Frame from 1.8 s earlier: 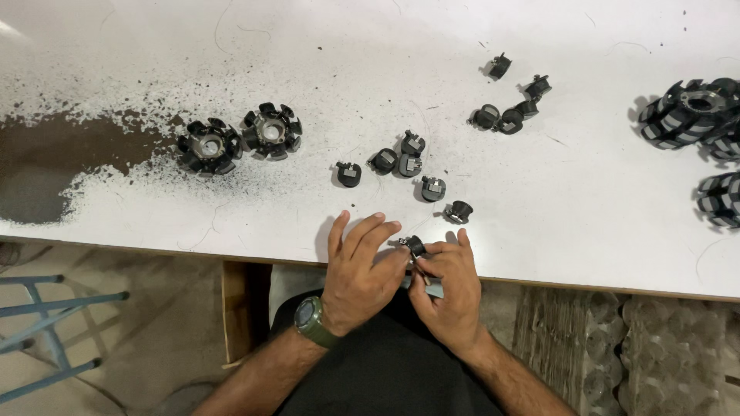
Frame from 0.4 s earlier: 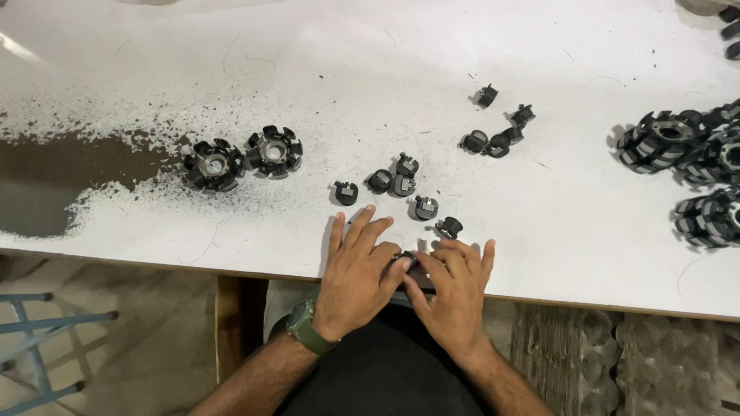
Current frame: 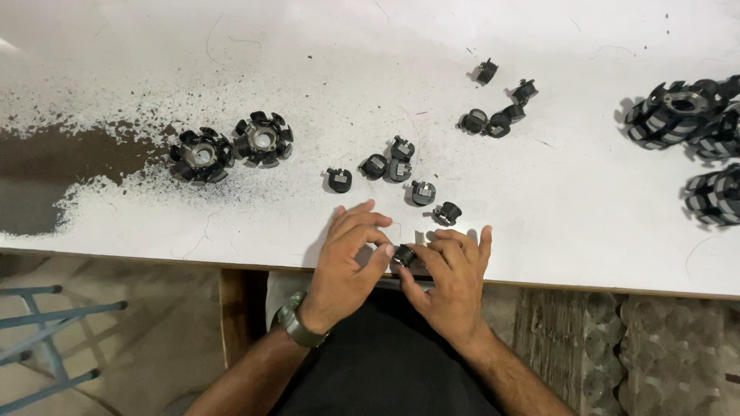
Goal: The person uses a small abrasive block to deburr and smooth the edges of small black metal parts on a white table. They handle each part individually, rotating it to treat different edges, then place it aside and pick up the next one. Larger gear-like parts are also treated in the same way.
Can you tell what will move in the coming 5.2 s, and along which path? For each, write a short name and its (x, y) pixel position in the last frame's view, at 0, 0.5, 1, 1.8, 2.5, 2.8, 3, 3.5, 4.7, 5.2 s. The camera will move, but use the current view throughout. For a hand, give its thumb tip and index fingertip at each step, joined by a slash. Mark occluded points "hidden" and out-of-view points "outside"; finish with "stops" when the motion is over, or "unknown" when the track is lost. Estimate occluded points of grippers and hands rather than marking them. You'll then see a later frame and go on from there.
small black round part: (404, 255) (403, 256) (401, 259) (403, 258) (433, 239) (462, 209) stops
small black round part: (423, 193) (423, 193) (423, 193) (423, 193) (423, 193) (423, 190) (408, 218) (405, 256) (398, 259) (398, 259)
small black round part: (399, 170) (399, 170) (399, 170) (399, 170) (399, 170) (411, 151) stops
small deburring blade tool: (422, 240) (421, 241) (419, 239) (418, 288) (443, 271) (466, 229) (456, 229) (422, 238) (416, 291) (410, 287)
left hand: (391, 249)/(390, 247) (384, 260)/(383, 254) (386, 256)/(388, 250) (388, 267)/(381, 264) (418, 250)/(408, 247) (439, 195)/(405, 188) (421, 226)/(402, 210) (395, 269)/(397, 255) (389, 271)/(390, 264) (387, 268)/(386, 263)
right hand: (401, 271)/(412, 247) (400, 271)/(413, 249) (399, 273)/(409, 251) (408, 285)/(412, 275) (435, 260)/(438, 250) (463, 242)/(462, 231) (448, 250)/(446, 235) (400, 269)/(408, 244) (404, 285)/(408, 279) (403, 286)/(404, 283)

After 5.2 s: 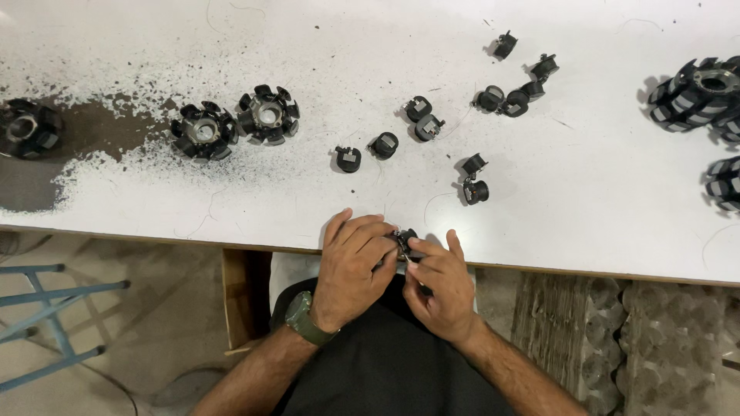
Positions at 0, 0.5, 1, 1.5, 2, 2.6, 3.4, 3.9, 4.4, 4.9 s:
small deburring blade tool: (416, 270) (422, 244) (428, 218) (423, 223) (419, 224) (418, 225) (425, 219) (417, 273) (417, 275) (423, 276)
left hand: (394, 252)/(393, 246) (391, 252)/(391, 248) (387, 239)/(388, 229) (383, 239)/(383, 233) (378, 246)/(377, 241) (383, 247)/(382, 241) (391, 240)/(389, 240) (393, 244)/(394, 242) stops
right hand: (410, 270)/(411, 267) (410, 258)/(409, 255) (403, 252)/(418, 226) (399, 253)/(411, 232) (396, 258)/(407, 235) (401, 261)/(407, 239) (406, 257)/(414, 232) (409, 271)/(414, 263) stops

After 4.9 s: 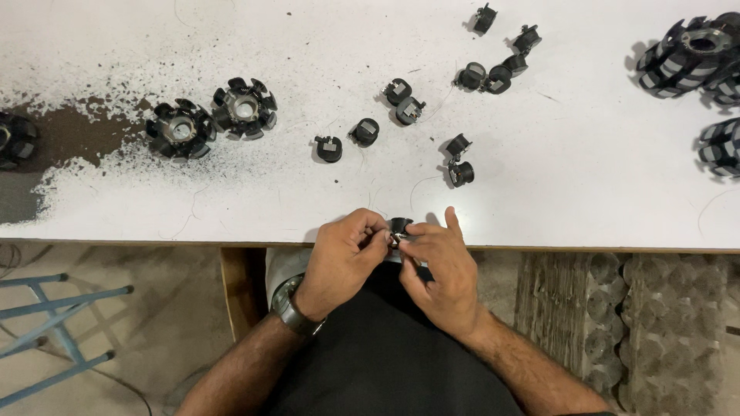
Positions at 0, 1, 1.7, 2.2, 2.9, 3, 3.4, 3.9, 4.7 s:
small black round part: (399, 229) (401, 228) (413, 222) (453, 183) stops
small black round part: (330, 149) (330, 149) (330, 149) (339, 155) (391, 224) stops
small deburring blade tool: (416, 262) (417, 254) (410, 236) (406, 225) (414, 209) (414, 208) (410, 254) (410, 256) hidden
left hand: (385, 235)/(386, 232) (388, 235)/(391, 234) (397, 237)/(401, 232) (360, 156)/(336, 149) (381, 241)/(379, 228) (382, 240)/(380, 228) (379, 241)/(380, 232) (384, 244)/(385, 234) (380, 239)/(381, 233)
right hand: (406, 257)/(405, 248) (414, 255)/(413, 244) (421, 243)/(423, 235) (413, 245)/(402, 233) (393, 242)/(405, 220) (400, 241)/(409, 221) (404, 253)/(407, 244) (400, 252)/(401, 243) (398, 252)/(396, 248)

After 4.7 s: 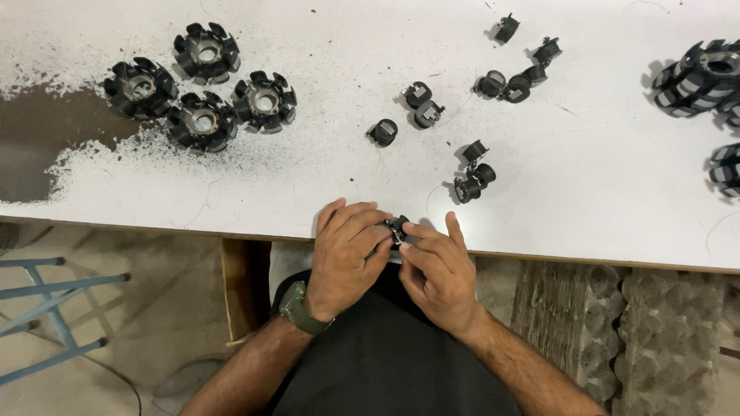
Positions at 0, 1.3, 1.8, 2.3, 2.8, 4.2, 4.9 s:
small black round part: (399, 229) (401, 222) (398, 228) (400, 231) (408, 234) (459, 186) (459, 186)
small black round part: (384, 132) (384, 132) (384, 132) (384, 132) (384, 132) (394, 219) (403, 226)
small deburring blade tool: hidden (420, 207) (411, 209) (413, 211) (420, 256) (424, 204) (420, 211)
left hand: (388, 241)/(389, 234) (379, 230)/(380, 220) (375, 230)/(373, 225) (385, 230)/(382, 220) (393, 242)/(384, 240) (405, 227)/(390, 196) (389, 242)/(397, 230)
right hand: (404, 254)/(404, 250) (399, 237)/(410, 213) (395, 244)/(404, 217) (398, 247)/(403, 219) (416, 257)/(419, 247) (403, 247)/(414, 212) (402, 240)/(413, 217)

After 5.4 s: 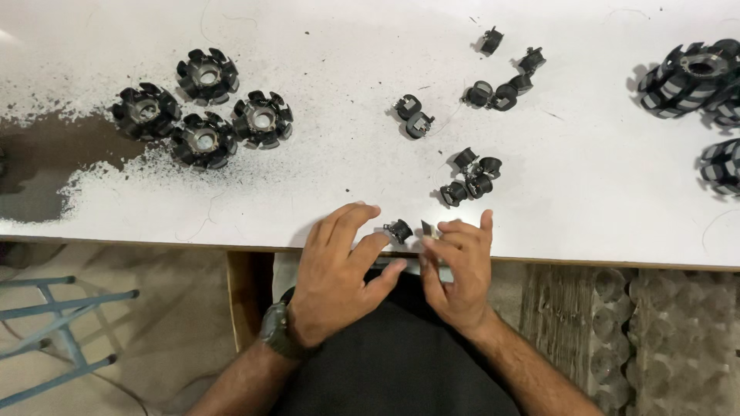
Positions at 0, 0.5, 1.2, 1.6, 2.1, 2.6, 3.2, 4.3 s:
small deburring blade tool: (429, 230) (415, 263) (414, 263) (416, 247) (419, 228) (421, 209) (411, 218) (417, 262)
left hand: (395, 267)/(383, 241) (385, 247)/(384, 237) (383, 245)/(384, 238) (385, 247)/(385, 242) (384, 245)/(386, 239) (382, 243)/(377, 213) (374, 242)/(374, 233) (388, 244)/(379, 242)
right hand: (418, 252)/(426, 240) (405, 257)/(408, 249) (406, 256)/(408, 249) (405, 257)/(406, 254) (406, 255)/(402, 250) (403, 245)/(409, 220) (393, 252)/(404, 227) (408, 261)/(411, 253)

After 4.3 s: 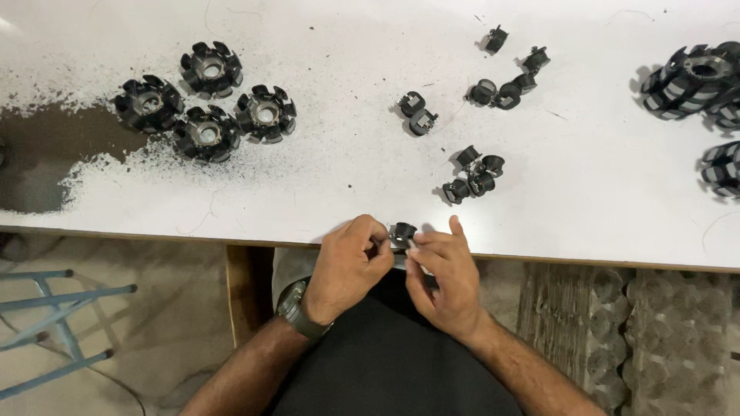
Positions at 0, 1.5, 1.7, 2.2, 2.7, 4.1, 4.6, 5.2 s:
small black round part: (402, 236) (450, 151) stops
small black round part: (422, 121) (407, 213) (391, 222) (409, 226) (424, 230) (419, 228) (418, 230) (413, 233)
small deburring blade tool: (417, 260) (426, 206) (419, 211) (426, 201) (441, 207) (431, 257) (431, 265) (425, 270)
left hand: (389, 242)/(379, 239) (421, 223)/(398, 204) (396, 229)/(378, 189) (409, 231)/(413, 216) (407, 276)/(387, 239) (407, 244)/(407, 235) (410, 246)/(407, 237) (400, 244)/(402, 239)
right hand: (408, 259)/(411, 250) (411, 235)/(422, 214) (408, 234)/(414, 226) (410, 240)/(416, 212) (414, 245)/(433, 220) (424, 255)/(429, 247) (418, 259)/(423, 252) (416, 261)/(419, 256)

